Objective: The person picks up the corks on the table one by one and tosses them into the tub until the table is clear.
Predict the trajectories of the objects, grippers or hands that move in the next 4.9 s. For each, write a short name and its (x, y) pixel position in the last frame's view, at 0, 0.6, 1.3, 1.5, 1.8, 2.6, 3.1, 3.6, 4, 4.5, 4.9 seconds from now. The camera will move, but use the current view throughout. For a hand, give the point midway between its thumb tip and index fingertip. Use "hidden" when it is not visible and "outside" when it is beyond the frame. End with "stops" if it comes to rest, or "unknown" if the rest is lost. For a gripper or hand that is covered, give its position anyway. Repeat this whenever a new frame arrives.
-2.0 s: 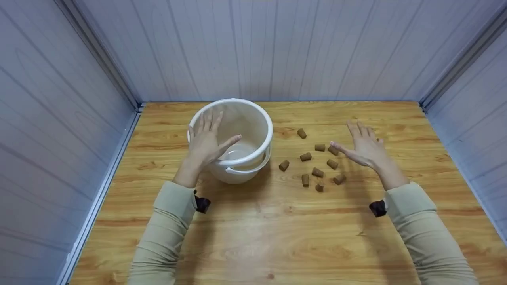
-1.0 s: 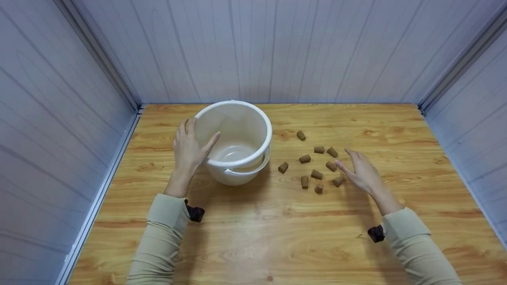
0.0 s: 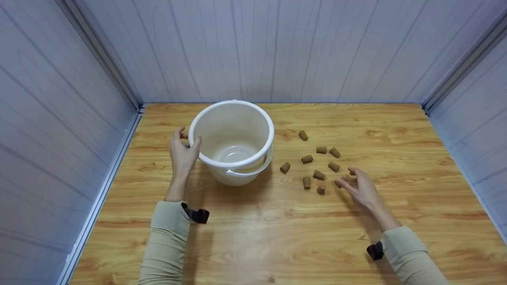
small brown cork: (340, 182) (340, 182) (341, 181) (341, 181) (342, 182) (341, 180) (333, 173) (322, 168) (313, 165) (299, 153) (284, 140)
right hand: (342, 172) (339, 177) (338, 179) (339, 180) (340, 180) (341, 178) (332, 172) (321, 167) (310, 164) (297, 153) (283, 140)

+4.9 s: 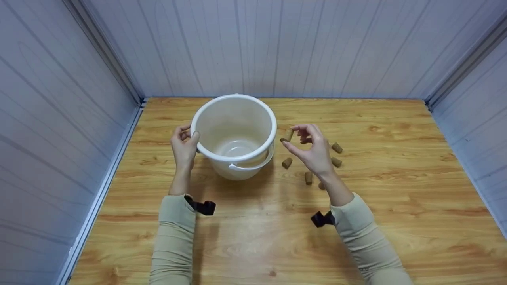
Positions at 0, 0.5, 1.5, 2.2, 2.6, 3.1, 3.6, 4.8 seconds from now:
small brown cork: (288, 135) (270, 125) (252, 119) hidden hidden hidden hidden hidden
right hand: (286, 135) (269, 124) (250, 120) (256, 117) (267, 119) (282, 129) (298, 141) (316, 168)

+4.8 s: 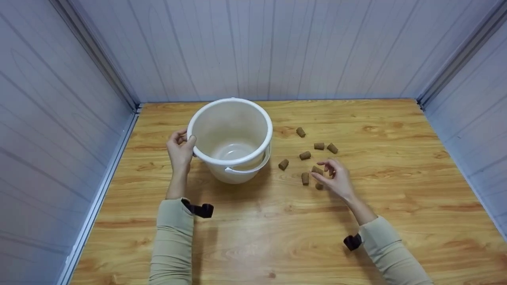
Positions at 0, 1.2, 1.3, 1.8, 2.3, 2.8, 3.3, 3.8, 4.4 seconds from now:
small brown cork: (319, 186) (319, 186) (319, 186) (320, 185) (320, 185) (318, 184) (315, 178) (307, 171) (293, 154)
right hand: (312, 169) (318, 183) (318, 183) (317, 184) (317, 184) (316, 183) (313, 179) (304, 172) (290, 154)

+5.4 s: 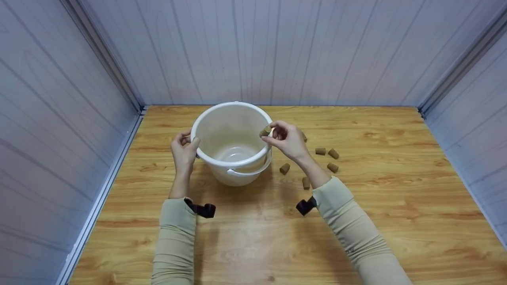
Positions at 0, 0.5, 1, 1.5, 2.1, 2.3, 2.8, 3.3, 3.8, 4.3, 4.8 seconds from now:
small brown cork: (265, 131) (257, 123) (251, 121) (243, 148) stops
right hand: (264, 133) (254, 125) (249, 122) (250, 121) (256, 120) (261, 123) (273, 133) (285, 149) (291, 162) (298, 173) (303, 178)

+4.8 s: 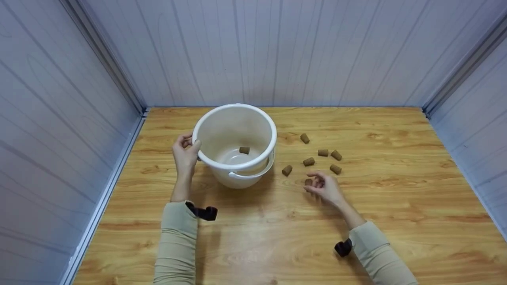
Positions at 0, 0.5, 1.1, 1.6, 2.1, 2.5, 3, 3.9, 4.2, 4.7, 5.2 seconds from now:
small brown cork: (309, 184) (309, 184) (308, 184) (308, 183) (307, 183) (305, 178) (302, 174) (294, 156) (288, 149) (276, 140) (262, 132)
right hand: (305, 180) (307, 182) (306, 183) (306, 182) (305, 181) (303, 178) (300, 173) (292, 155) (287, 148) (276, 140) (261, 132)

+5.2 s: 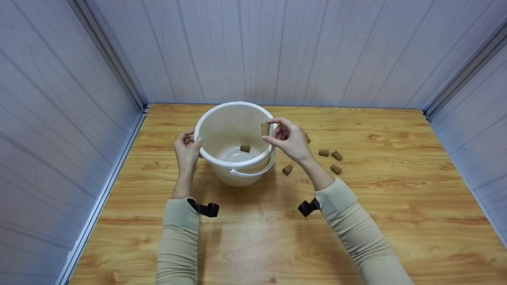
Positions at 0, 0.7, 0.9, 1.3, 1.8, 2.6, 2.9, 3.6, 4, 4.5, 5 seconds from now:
small brown cork: (265, 129) (255, 125) (253, 125) hidden hidden hidden hidden hidden hidden hidden hidden
right hand: (263, 130) (253, 125) (251, 125) (251, 125) (255, 126) (271, 136) (276, 140) (289, 156) (294, 164) (301, 170) (312, 174)

